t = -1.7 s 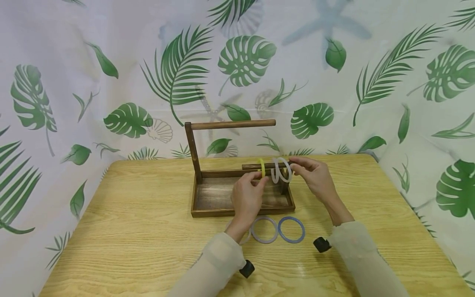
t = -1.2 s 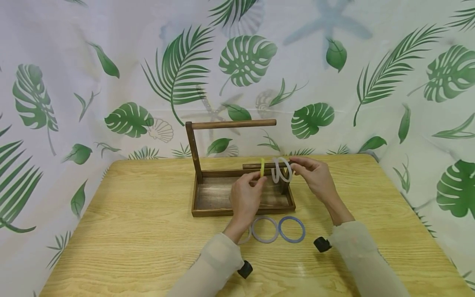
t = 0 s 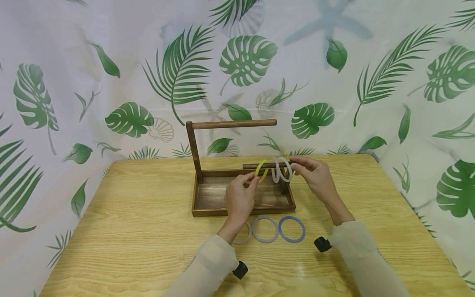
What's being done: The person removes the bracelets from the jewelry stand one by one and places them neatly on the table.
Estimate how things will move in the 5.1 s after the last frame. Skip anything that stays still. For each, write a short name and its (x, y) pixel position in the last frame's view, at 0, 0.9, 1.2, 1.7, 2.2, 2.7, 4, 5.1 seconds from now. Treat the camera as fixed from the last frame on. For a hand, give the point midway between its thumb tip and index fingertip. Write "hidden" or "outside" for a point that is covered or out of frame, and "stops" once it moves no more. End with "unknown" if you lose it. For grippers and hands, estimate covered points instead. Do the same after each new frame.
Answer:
yellow bracelet: (261, 171) (261, 172) (258, 171) (257, 172) (254, 173) (253, 173) (248, 172) (238, 177)
left hand: (264, 173) (262, 173) (260, 173) (258, 173) (255, 173) (254, 173) (250, 174) (240, 177)

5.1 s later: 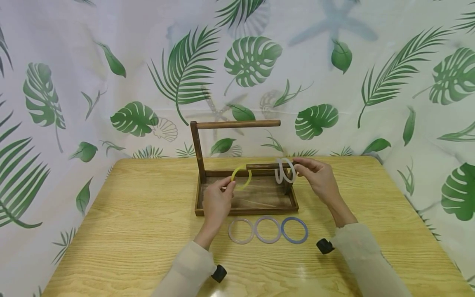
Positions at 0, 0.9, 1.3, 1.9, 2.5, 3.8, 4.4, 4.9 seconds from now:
yellow bracelet: (241, 177) (227, 185) (224, 188) (219, 192) (216, 197) (204, 209) (200, 215) (205, 224)
left hand: (243, 177) (229, 184) (227, 186) (221, 190) (218, 194) (206, 206) (204, 212) (208, 220)

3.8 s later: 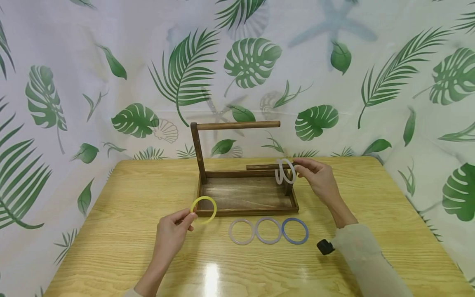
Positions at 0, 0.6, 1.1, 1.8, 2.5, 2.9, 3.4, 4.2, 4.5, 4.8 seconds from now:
yellow bracelet: (204, 210) (201, 216) (205, 225) (208, 231) (211, 233) (213, 234) (215, 233) stops
left hand: (206, 207) (204, 212) (208, 221) (212, 225) (215, 226) (217, 227) (218, 224) stops

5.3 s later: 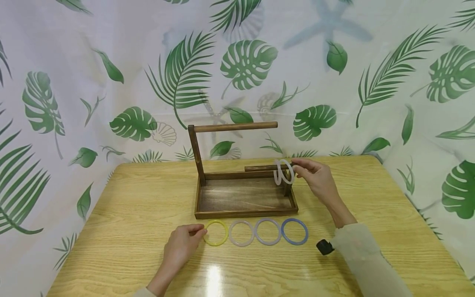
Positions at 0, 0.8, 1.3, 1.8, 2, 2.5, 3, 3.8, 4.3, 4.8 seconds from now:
left hand: (216, 222) (218, 216) (223, 212) (231, 206) (233, 204) (241, 199) (248, 194) (259, 187) (263, 183) (270, 182)

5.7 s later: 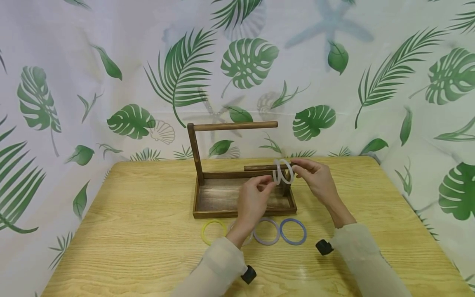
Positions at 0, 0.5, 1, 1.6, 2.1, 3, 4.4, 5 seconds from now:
translucent pale lilac bracelet: (277, 172) (277, 172) (279, 173) (279, 173) (280, 172) (276, 172) (268, 173) (264, 173)
left hand: (279, 177) (282, 177) (285, 177) (286, 176) (287, 174) (280, 172) (268, 172) (264, 173)

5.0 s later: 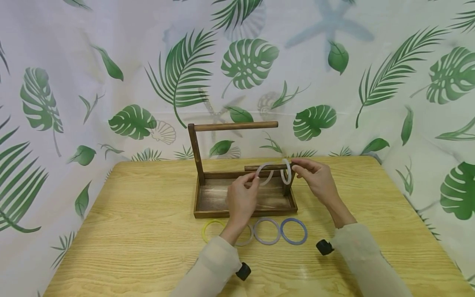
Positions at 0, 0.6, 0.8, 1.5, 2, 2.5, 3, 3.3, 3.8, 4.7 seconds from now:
translucent pale lilac bracelet: (264, 173) (260, 174) (260, 174) (256, 174) (254, 175) (253, 175) (250, 175) (247, 175) (239, 177) (227, 181)
left hand: (264, 173) (260, 173) (259, 174) (256, 174) (254, 173) (252, 173) (250, 173) (246, 173) (240, 175) (228, 179)

